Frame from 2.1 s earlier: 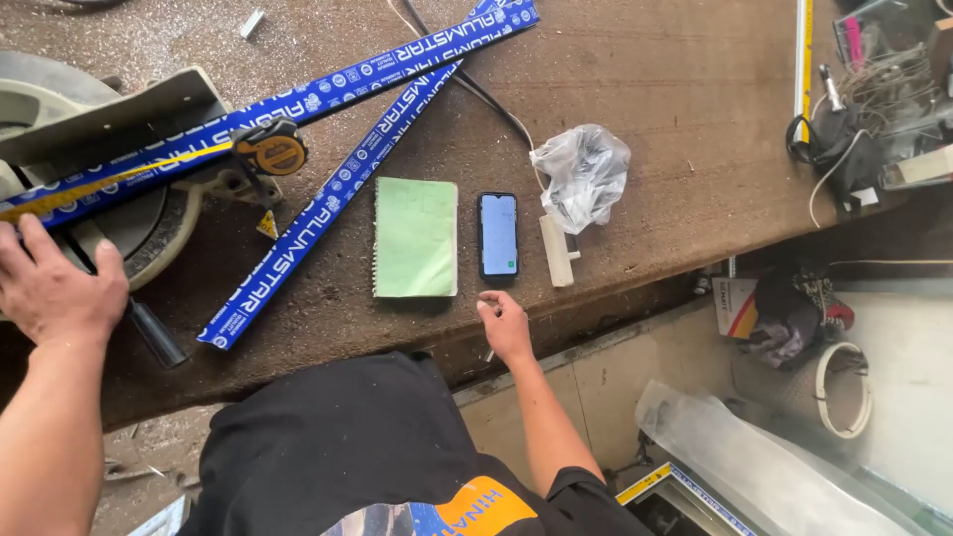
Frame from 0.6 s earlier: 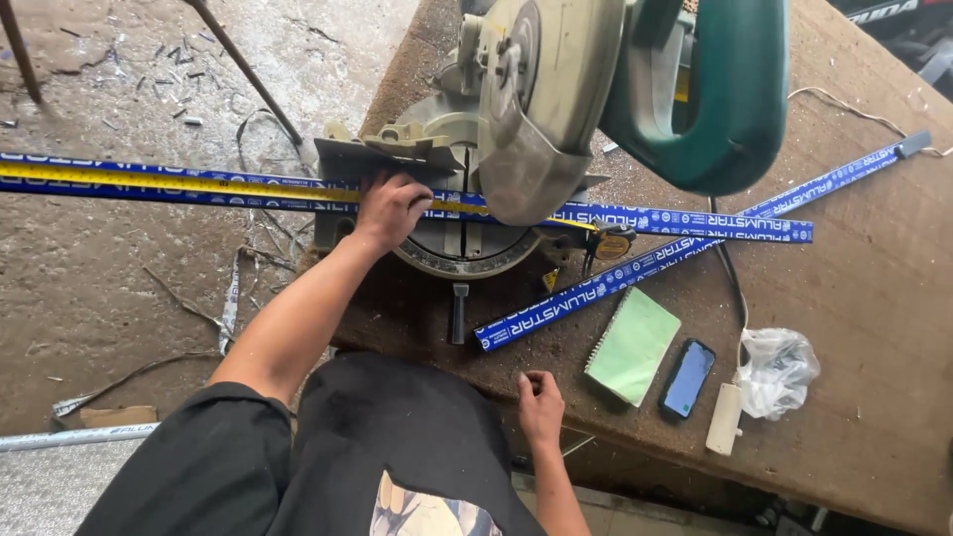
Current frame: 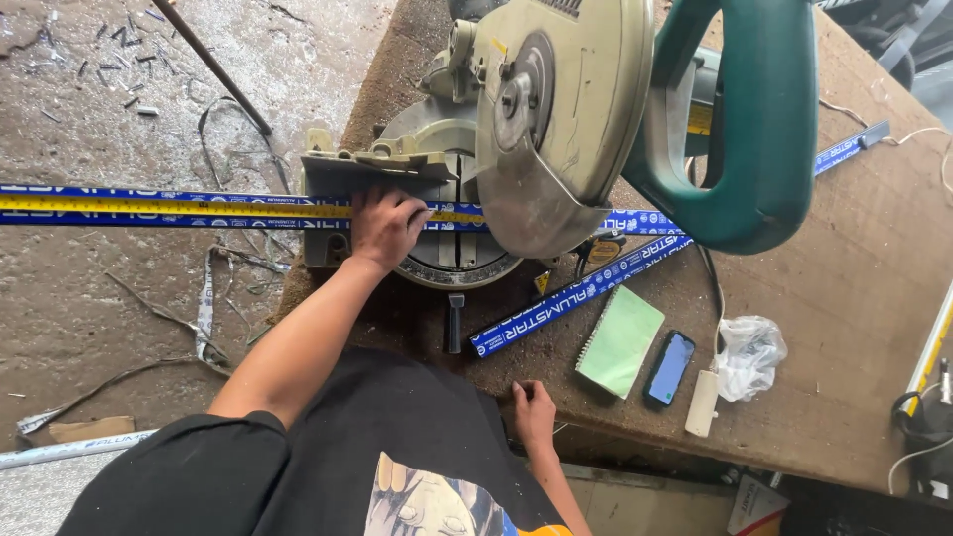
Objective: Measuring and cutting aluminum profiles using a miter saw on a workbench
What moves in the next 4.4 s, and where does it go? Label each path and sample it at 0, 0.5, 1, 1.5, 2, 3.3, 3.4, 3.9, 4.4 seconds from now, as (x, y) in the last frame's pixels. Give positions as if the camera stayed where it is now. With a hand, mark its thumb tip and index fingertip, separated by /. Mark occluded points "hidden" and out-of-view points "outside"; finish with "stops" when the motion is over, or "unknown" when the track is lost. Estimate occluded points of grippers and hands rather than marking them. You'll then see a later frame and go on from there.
long blue-wrapped aluminum profile: (380, 213) (387, 214) (396, 216) (402, 216) stops
right hand: (516, 383)/(517, 388) (513, 382)/(516, 387) (513, 385)/(515, 390) (513, 386)/(514, 390) (513, 386)/(514, 391) (514, 386)/(515, 391) (513, 386)/(515, 392) (469, 300)/(471, 262) (454, 281)/(458, 227)

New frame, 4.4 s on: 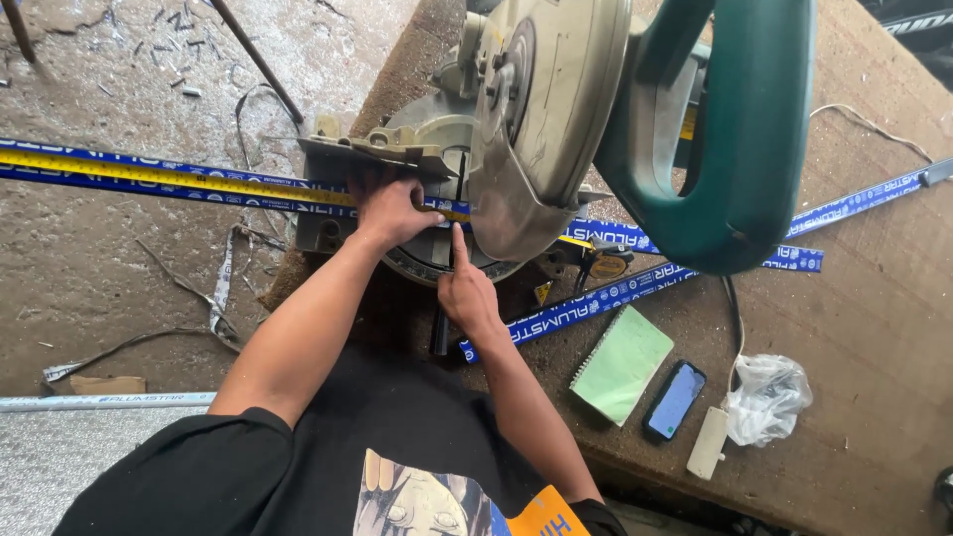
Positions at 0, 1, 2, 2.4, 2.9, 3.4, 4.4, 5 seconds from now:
long blue-wrapped aluminum profile: (405, 207) (418, 211) (412, 210) (413, 211) (408, 210) (403, 209) (386, 205) (381, 205)
right hand: (448, 278)/(457, 223) (455, 285)/(462, 233) (448, 290)/(464, 237) (449, 291)/(465, 236) (448, 292)/(466, 230) (447, 292)/(467, 230) (456, 225)/(457, 219) (454, 223)/(453, 220)

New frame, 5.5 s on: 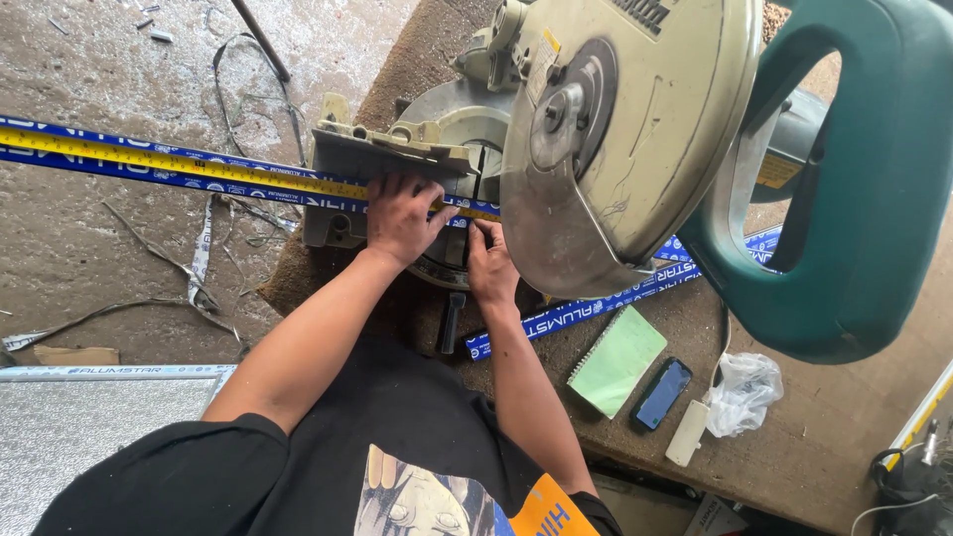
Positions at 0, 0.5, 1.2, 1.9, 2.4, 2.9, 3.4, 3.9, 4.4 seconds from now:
yellow and black tape measure: hidden hidden (620, 267) (619, 272) (622, 273) (618, 276) (621, 273) (620, 274) (550, 410)
long blue-wrapped aluminum profile: (399, 201) (398, 200) (456, 208) (403, 201) (397, 199) (389, 196) (415, 200) (427, 195) (427, 195)
left hand: (451, 210)/(436, 199) (451, 210)/(436, 198) (452, 209)/(435, 197) (452, 213)/(438, 200) (452, 210)/(438, 199) (454, 210)/(439, 200) (453, 209)/(440, 203) (444, 251)/(433, 253) (445, 385)/(442, 378)
right hand: (475, 225)/(474, 221) (474, 225)/(472, 221) (492, 242)/(502, 256) (486, 236)/(483, 226) (475, 225)/(474, 219) (467, 226)/(468, 227) (528, 355)/(528, 347) (594, 290)/(631, 263) (541, 440)/(559, 392)

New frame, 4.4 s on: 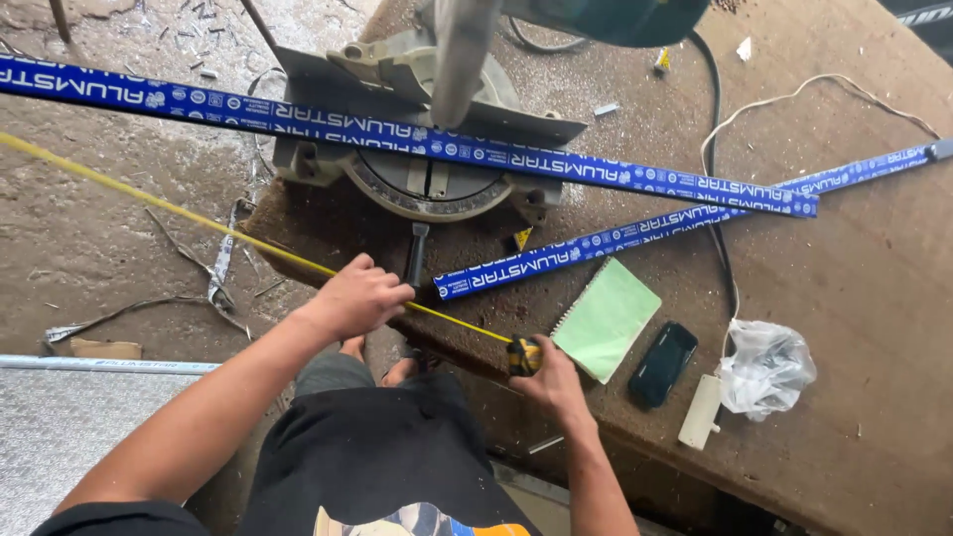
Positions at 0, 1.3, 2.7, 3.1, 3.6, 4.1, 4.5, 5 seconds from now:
yellow and black tape measure: (524, 356) (544, 329) stops
long blue-wrapped aluminum profile: (405, 138) (360, 114) (353, 111) stops
miter saw with green handle: (476, 82) (476, 82) (507, 110) stops
left hand: (403, 308)/(398, 297) (309, 111)/(288, 79) (313, 113)/(290, 74) (314, 115)/(286, 86) stops
right hand: (512, 382)/(533, 336) outside (500, 125)/(484, 148) (498, 127)/(481, 151) (498, 128)/(479, 150) (499, 131)/(480, 153) stops

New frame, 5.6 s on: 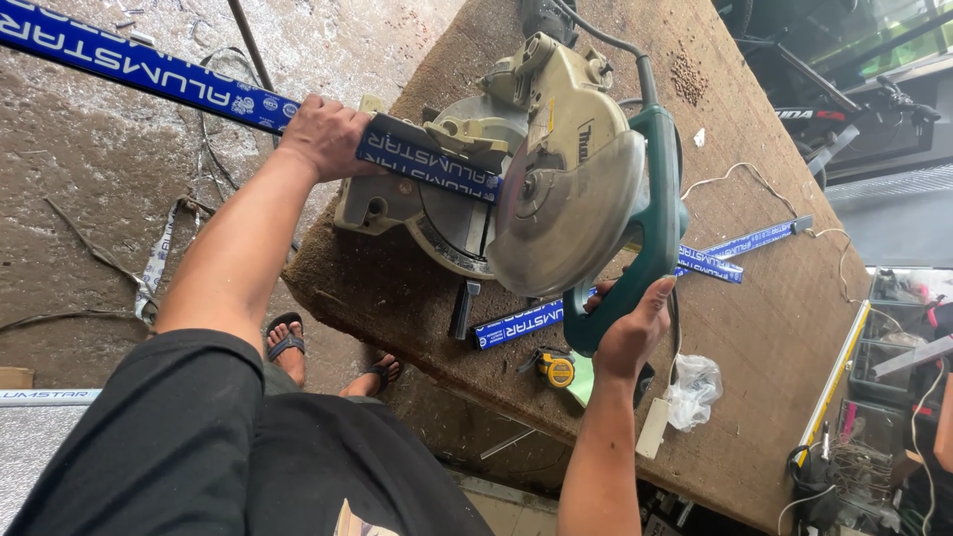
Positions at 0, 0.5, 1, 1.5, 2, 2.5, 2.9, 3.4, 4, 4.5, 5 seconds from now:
long blue-wrapped aluminum profile: (395, 152) (395, 152) (394, 152) (395, 153) (437, 171) (444, 179) (452, 180) (452, 177) (602, 237) (602, 237) (589, 248)
short blue-wrapped aluminum profile piece: hidden hidden hidden hidden hidden hidden hidden hidden (335, 360) (667, 340) (680, 337)
miter saw with green handle: (575, 197) (574, 195) (572, 193) (573, 195) (552, 192) (538, 190) (532, 188) (522, 184) (599, 166) (611, 163) (611, 163)
left hand: (387, 168)/(352, 137) (388, 168)/(355, 134) (382, 176)/(357, 128) (382, 174)/(359, 126) (381, 168)/(360, 129) (357, 164)/(349, 119) (359, 167)/(361, 118) (368, 170)/(378, 131) (388, 380)/(352, 350) (654, 369)/(627, 336) (586, 252)/(604, 235)
right hand: (670, 281)/(622, 279) (670, 281)/(621, 279) (673, 284)/(617, 273) (672, 284)/(618, 273) (665, 282)/(625, 281) (665, 289)/(619, 295) (652, 297)/(607, 299) (618, 306)/(582, 298) (842, 304)/(838, 313) (566, 375)/(563, 364) (678, 333)/(672, 335)

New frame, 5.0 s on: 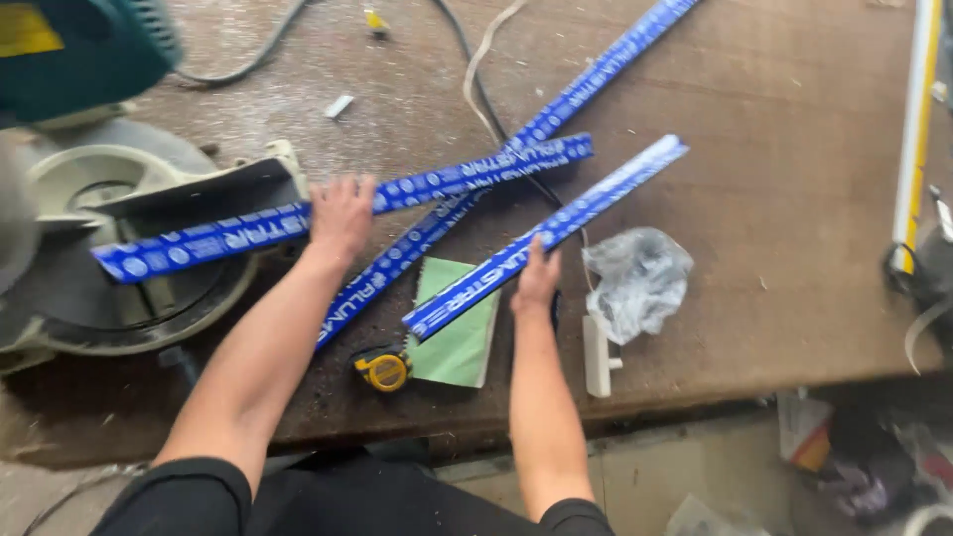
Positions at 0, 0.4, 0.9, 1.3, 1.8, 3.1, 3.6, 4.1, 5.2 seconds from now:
yellow and black tape measure: (383, 369) (383, 369) (375, 366) (277, 427) (128, 473) (149, 313) (197, 291) (189, 293) (207, 280)
long blue-wrapped aluminum profile: (350, 208) (213, 375) outside outside outside outside outside outside outside
short blue-wrapped aluminum profile piece: (545, 238) (541, 213) (523, 231) stops
left hand: (361, 212)/(369, 179) (211, 404)/(199, 355) (46, 362)/(31, 314) (47, 363)/(7, 324) (56, 510)/(60, 488) outside (89, 286)/(74, 285) (29, 309)/outside (39, 327)/outside
right hand: (536, 236)/(547, 238) (506, 232)/(539, 227) (367, 388)/(376, 344) (244, 441)/(271, 398) (109, 499)/(143, 445) (150, 310)/(196, 308) (167, 303)/(210, 280) (198, 304)/(209, 274) (178, 290)/(232, 272)

